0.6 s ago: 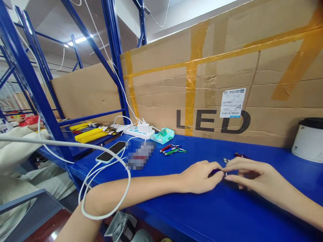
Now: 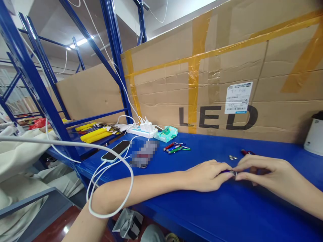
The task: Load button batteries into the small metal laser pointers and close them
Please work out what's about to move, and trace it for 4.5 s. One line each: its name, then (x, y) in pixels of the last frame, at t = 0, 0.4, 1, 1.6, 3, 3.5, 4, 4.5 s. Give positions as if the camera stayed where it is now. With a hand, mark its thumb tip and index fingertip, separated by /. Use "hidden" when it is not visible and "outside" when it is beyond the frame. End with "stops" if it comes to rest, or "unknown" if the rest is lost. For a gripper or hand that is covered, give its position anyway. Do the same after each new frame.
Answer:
purple laser pointer body: (230, 173) (228, 172) (229, 170) (232, 179) (228, 171) (217, 163) (213, 161) (210, 159)
left hand: (232, 176)/(235, 176) (230, 177)/(235, 177) (233, 175)/(238, 170) (233, 183)/(234, 183) (233, 175)/(239, 175) (224, 166)/(225, 163) (212, 165)/(219, 162) (212, 163)/(217, 165)
right hand: (236, 178)/(235, 175) (234, 176)/(234, 174) (237, 175)/(239, 175) (240, 179)/(243, 189) (234, 173)/(243, 188) (255, 147)/(248, 149) (262, 154)/(261, 152) (262, 161)/(262, 164)

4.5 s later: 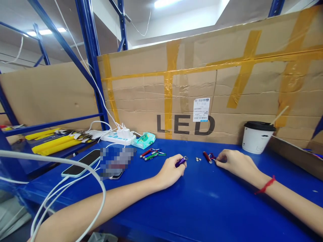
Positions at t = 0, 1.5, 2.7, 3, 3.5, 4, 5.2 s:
purple laser pointer body: (180, 162) (187, 163) (186, 166) (189, 162) (189, 168) (184, 166) hidden
purple end cap with clip: (212, 157) (199, 170) (195, 167) (200, 156) (195, 160) (193, 160) (170, 156)
left hand: (182, 166)/(185, 167) (193, 166)/(187, 171) (194, 167)/(189, 173) (191, 164)/(192, 168) (194, 168)/(194, 168) (192, 165)/(190, 164) (167, 153)/(168, 151)
right hand: (218, 160)/(218, 163) (197, 172)/(189, 166) (195, 171)/(194, 175) (203, 160)/(198, 161) (198, 164)/(194, 164) (196, 166)/(194, 169) (199, 168)/(195, 174)

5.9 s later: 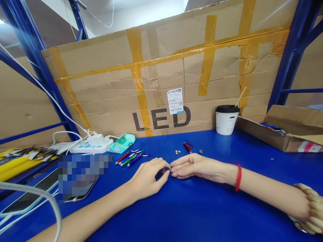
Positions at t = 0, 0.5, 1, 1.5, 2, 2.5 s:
right hand: (178, 176)/(168, 165) (179, 178)/(168, 168) (178, 180)/(168, 171) (179, 180)/(171, 174) (178, 180)/(172, 175) (177, 180)/(174, 177)

